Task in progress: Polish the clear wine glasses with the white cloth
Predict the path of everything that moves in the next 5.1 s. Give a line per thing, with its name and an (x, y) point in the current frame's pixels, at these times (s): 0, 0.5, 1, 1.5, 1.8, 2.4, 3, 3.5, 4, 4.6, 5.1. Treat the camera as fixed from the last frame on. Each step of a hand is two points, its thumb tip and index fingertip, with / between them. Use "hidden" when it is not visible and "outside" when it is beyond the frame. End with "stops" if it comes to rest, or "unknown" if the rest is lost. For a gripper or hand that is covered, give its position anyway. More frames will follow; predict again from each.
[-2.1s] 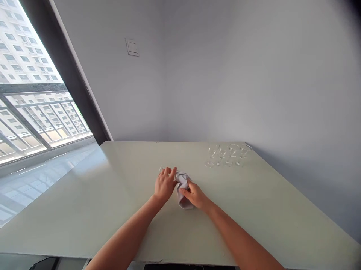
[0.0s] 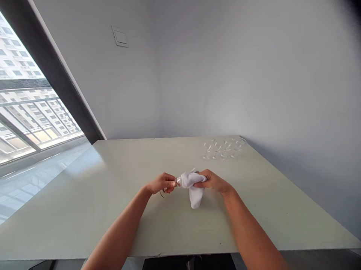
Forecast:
white cloth: (193, 186) (179, 171) (190, 175) (186, 172) (184, 175) (178, 186) (179, 185) (179, 175) (179, 186) (176, 207) (180, 205)
clear wine glass: (178, 181) (176, 169) (185, 179) (182, 172) (181, 168) (179, 169) (173, 174) (164, 168) (165, 169) (158, 167) (161, 167)
left hand: (176, 184)/(176, 190) (172, 179)/(171, 181) (184, 186)/(184, 175) (180, 177)/(177, 166) (175, 178)/(175, 164) (176, 173)/(179, 166) (181, 177)/(177, 168) (170, 167)/(167, 165) (172, 168)/(169, 168) (166, 167)/(159, 164) (167, 168)/(162, 163)
right hand: (196, 185)/(200, 188) (180, 183)/(173, 174) (192, 170)/(190, 176) (192, 169)/(189, 167) (184, 175)/(183, 173) (183, 177)/(179, 178) (184, 173)/(183, 177) (179, 187)/(173, 180) (184, 173)/(179, 175) (177, 185)/(182, 199) (178, 190)/(176, 182)

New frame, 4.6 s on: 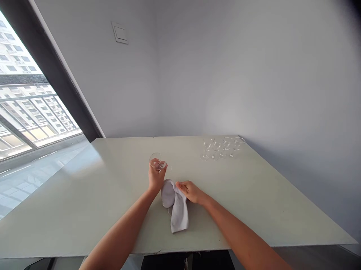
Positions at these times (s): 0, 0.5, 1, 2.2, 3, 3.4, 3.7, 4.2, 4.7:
white cloth: (176, 204) (180, 203) (181, 203) (185, 186) (169, 174) (169, 163) (160, 151) (103, 158) (71, 181)
clear wine glass: (159, 165) (162, 165) (178, 155) (195, 149) stops
left hand: (167, 165)/(160, 162) (168, 166)/(162, 161) (181, 160)/(179, 158) (180, 174)/(178, 175) (172, 183)/(174, 178) (176, 174)/(176, 164) (167, 157)/(166, 151) (117, 159)/(112, 156) (93, 178)/(85, 175)
right hand: (177, 183)/(182, 197) (178, 188)/(176, 180) (180, 186)/(178, 183) (188, 171)/(186, 167) (195, 167)/(192, 163) (187, 172)/(184, 170) (186, 175)/(182, 174) (187, 176)/(183, 176) (185, 177)/(181, 178)

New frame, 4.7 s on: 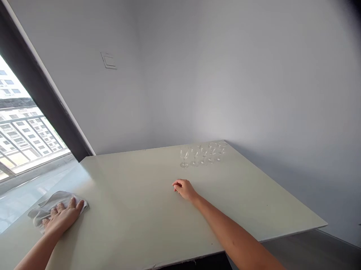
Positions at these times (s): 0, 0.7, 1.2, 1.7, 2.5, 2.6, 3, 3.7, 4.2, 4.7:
white cloth: (56, 207) (176, 222) (173, 221) (182, 208) (206, 215) (206, 215) (206, 193) (179, 212) (180, 215) (180, 215)
clear wine glass: (184, 157) (184, 157) (184, 157) (184, 157) (184, 157) (184, 157) (184, 157) (183, 158) (179, 159) (128, 165)
left hand: (82, 200)/(73, 198) (176, 220)/(177, 205) (178, 190)/(177, 188) (170, 175)/(166, 177) (178, 178)/(177, 175) (176, 182)/(176, 179) (175, 186)/(176, 183) (186, 162)/(180, 157) (182, 162)/(180, 160) (133, 165)/(131, 164)
right hand: (177, 187)/(173, 188) (198, 208)/(194, 210) outside/(178, 252) (207, 234)/(200, 237) (245, 216)/(233, 212) (229, 213)/(216, 207) (206, 197)/(201, 187) (175, 197)/(176, 193) (176, 196)/(177, 195) (176, 196)/(179, 198)

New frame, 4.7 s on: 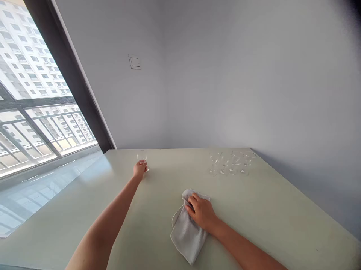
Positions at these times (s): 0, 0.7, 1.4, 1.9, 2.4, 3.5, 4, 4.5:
clear wine glass: (143, 163) (135, 161) stops
clear wine glass: (214, 164) (214, 164) (197, 166) (134, 170) (130, 167) stops
clear wine glass: (224, 164) (224, 164) (224, 164) (224, 164) (225, 165) (201, 173) (161, 174) hidden
left hand: (147, 163)/(146, 161) (182, 171)/(181, 168) (201, 168)/(199, 167) (141, 172)/(139, 170) (135, 177)/(131, 172) (203, 183)/(200, 175) (165, 178)/(166, 178) unknown
right hand: (188, 205)/(191, 208) (187, 206)/(189, 206) (188, 207)/(190, 206) (189, 206)/(192, 209) (222, 177)/(222, 171) (202, 183)/(199, 181) (201, 182)/(199, 183) (219, 172)/(217, 172)

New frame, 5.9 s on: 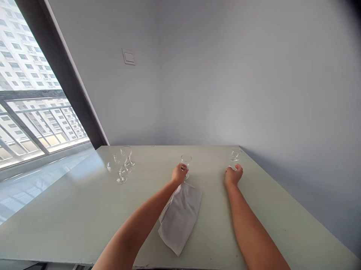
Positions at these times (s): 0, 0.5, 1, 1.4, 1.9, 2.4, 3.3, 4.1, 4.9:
white cloth: (180, 218) (180, 218) (180, 218) (180, 218) (180, 218) (180, 218) (167, 179) (258, 187) (178, 229)
clear wine glass: (186, 166) (133, 180) (111, 180) stops
clear wine glass: (235, 158) (231, 159) (212, 161) (194, 162) (143, 188) (107, 197) (104, 196) stops
left hand: (187, 169)/(186, 168) (141, 180)/(140, 178) (118, 184)/(116, 181) (131, 186)/(131, 181) (149, 191)/(151, 192) (113, 198)/(112, 196) (138, 223)/(138, 218) (141, 223)/(142, 221) (147, 225)/(149, 225)

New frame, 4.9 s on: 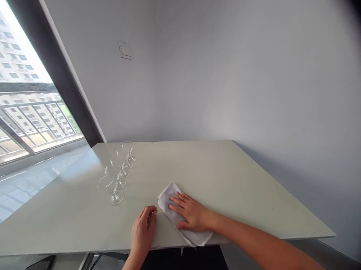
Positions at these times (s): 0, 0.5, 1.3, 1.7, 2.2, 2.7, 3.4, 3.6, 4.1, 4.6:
white cloth: (183, 214) (182, 186) (187, 180) (183, 184) (176, 189) (189, 182) (189, 182) (191, 188) (189, 188) (187, 185)
clear wine glass: (111, 188) (111, 188) (152, 172) (168, 169) (170, 171) (179, 173) (180, 174) (179, 184) (179, 180) (179, 177)
left hand: (154, 214)/(156, 213) (117, 200)/(102, 198) (157, 177)/(153, 171) (171, 171)/(163, 162) (172, 176)/(171, 164) (179, 177)/(179, 171) (179, 177)/(178, 177) (179, 180)/(180, 190) (179, 180)/(176, 186) (178, 178)/(176, 179)
right hand: (179, 227)/(170, 206) (175, 186)/(176, 182) (186, 171)/(184, 177) unknown

